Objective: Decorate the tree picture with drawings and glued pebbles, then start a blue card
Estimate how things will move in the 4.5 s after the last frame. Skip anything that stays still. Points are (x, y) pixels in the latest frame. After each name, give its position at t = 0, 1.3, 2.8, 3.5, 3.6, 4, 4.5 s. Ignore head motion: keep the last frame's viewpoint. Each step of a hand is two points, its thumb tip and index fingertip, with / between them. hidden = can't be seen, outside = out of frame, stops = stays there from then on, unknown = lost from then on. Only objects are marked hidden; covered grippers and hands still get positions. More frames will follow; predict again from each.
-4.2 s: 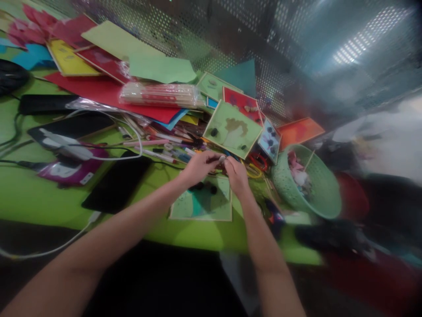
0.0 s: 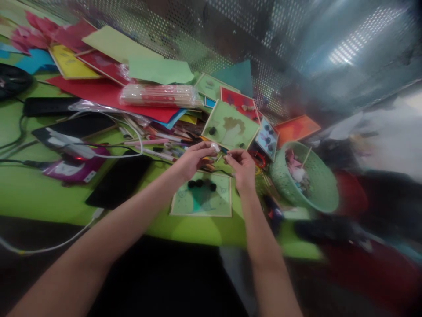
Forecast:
blue hot glue gun: (274, 210) (274, 210) (245, 172) (236, 179) stops
small white pebble: (216, 149) (206, 159) (196, 164) (200, 172) stops
left hand: (217, 150)/(214, 148) (206, 163)/(208, 152) (195, 171)/(196, 161) (201, 179)/(202, 169) stops

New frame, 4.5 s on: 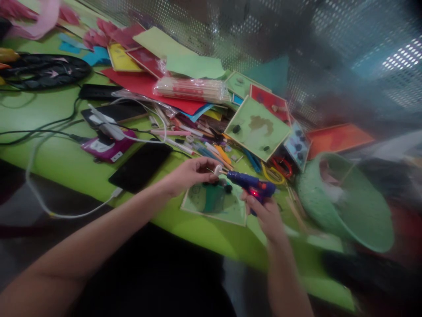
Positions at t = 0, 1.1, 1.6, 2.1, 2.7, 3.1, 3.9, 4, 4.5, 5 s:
blue hot glue gun: (255, 186) (255, 185) (254, 187) (254, 187) (253, 187) (253, 186) (272, 185) (271, 184) (272, 185) (273, 188)
small white pebble: (218, 170) (219, 171) (218, 170) (219, 170) (219, 169) (220, 169) (214, 163) (209, 165) (187, 181) (196, 201)
left hand: (219, 179)/(220, 170) (218, 179)/(220, 170) (219, 177)/(219, 169) (219, 178)/(220, 170) (219, 178)/(220, 169) (221, 178)/(219, 169) (215, 172)/(214, 160) (210, 173)/(209, 162) (189, 188)/(189, 176) (191, 203)/(195, 197)
right hand: (247, 195)/(245, 198) (245, 195)/(246, 201) (245, 196)/(246, 200) (246, 196)/(246, 201) (245, 196)/(245, 200) (245, 195)/(240, 193) (266, 195)/(253, 201) (266, 195)/(253, 200) (265, 196)/(255, 199) (267, 197)/(256, 202)

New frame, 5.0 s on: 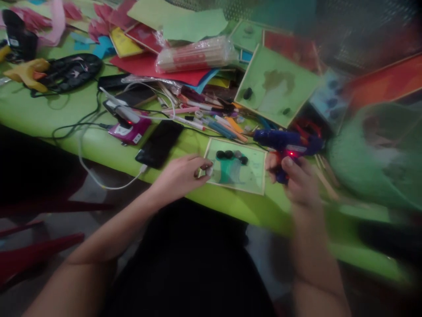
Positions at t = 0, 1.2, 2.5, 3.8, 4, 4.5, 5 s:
blue hot glue gun: (289, 143) (291, 143) (293, 143) (299, 142) (297, 142) (307, 135) (313, 136)
left hand: (206, 174)/(209, 169) (207, 173)/(209, 165) (200, 172)/(208, 164) (172, 137)/(176, 133) (196, 113)/(199, 110) (197, 116)/(199, 114) (238, 118)/(235, 109)
right hand: (283, 158)/(272, 167) (285, 158)/(274, 166) (288, 157)/(275, 165) (292, 157)/(278, 164) (292, 156)/(278, 161) (299, 150)/(285, 150) (286, 153)/(287, 147)

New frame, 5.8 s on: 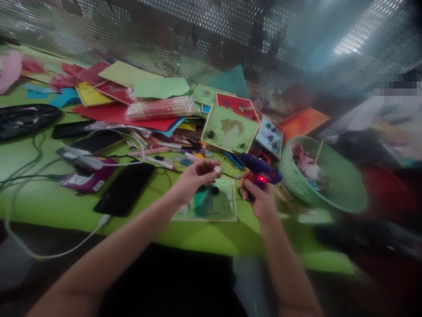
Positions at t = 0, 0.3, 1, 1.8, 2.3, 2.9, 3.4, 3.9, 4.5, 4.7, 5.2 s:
blue hot glue gun: (261, 169) (254, 172) (243, 178) (242, 178) (243, 178) (242, 178) (243, 177) (255, 173) (276, 167) (278, 167) (282, 170)
small white pebble: (218, 170) (212, 167) (208, 165) (209, 165) (210, 166) (208, 163) (208, 163) (209, 165) (228, 198) (227, 201) (228, 204)
left hand: (220, 174)/(218, 166) (215, 172)/(213, 162) (212, 169)/(208, 160) (213, 170)/(210, 162) (213, 171)/(210, 162) (211, 168)/(208, 160) (210, 167)/(208, 160) (211, 168)/(208, 160) (229, 203)/(230, 198) (226, 203)/(230, 200) (227, 205)/(228, 203)
right hand: (245, 181)/(244, 178) (242, 183)/(240, 182) (232, 187)/(234, 189) (231, 187)/(234, 189) (231, 187)/(235, 190) (231, 188)/(235, 191) (232, 187)/(236, 190) (247, 183)/(244, 187) (271, 179)/(260, 185) (272, 177)/(260, 184) (276, 179)/(264, 185)

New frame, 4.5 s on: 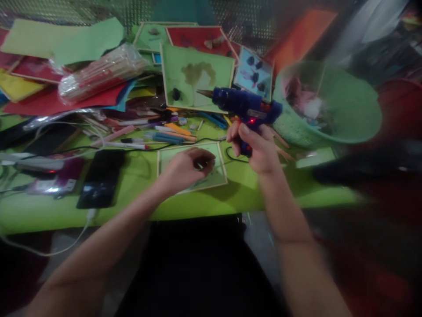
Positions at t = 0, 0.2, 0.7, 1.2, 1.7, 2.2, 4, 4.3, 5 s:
blue hot glue gun: (247, 106) (250, 106) (255, 107) (257, 106) (256, 105) (256, 105) (259, 102) (296, 118) (295, 165)
left hand: (212, 168)/(214, 162) (211, 169)/(215, 165) (213, 171)/(215, 169) (216, 171)/(219, 160) (211, 183)/(219, 170) (213, 183)/(219, 171) (129, 202)/(119, 215) unknown
right hand: (240, 124)/(235, 138) (242, 121)/(236, 136) (245, 122)/(239, 136) (248, 122)/(239, 138) (247, 122)/(239, 136) (248, 122)/(238, 137) (253, 117)/(243, 129) (291, 129)/(277, 133) (290, 163)/(284, 173)

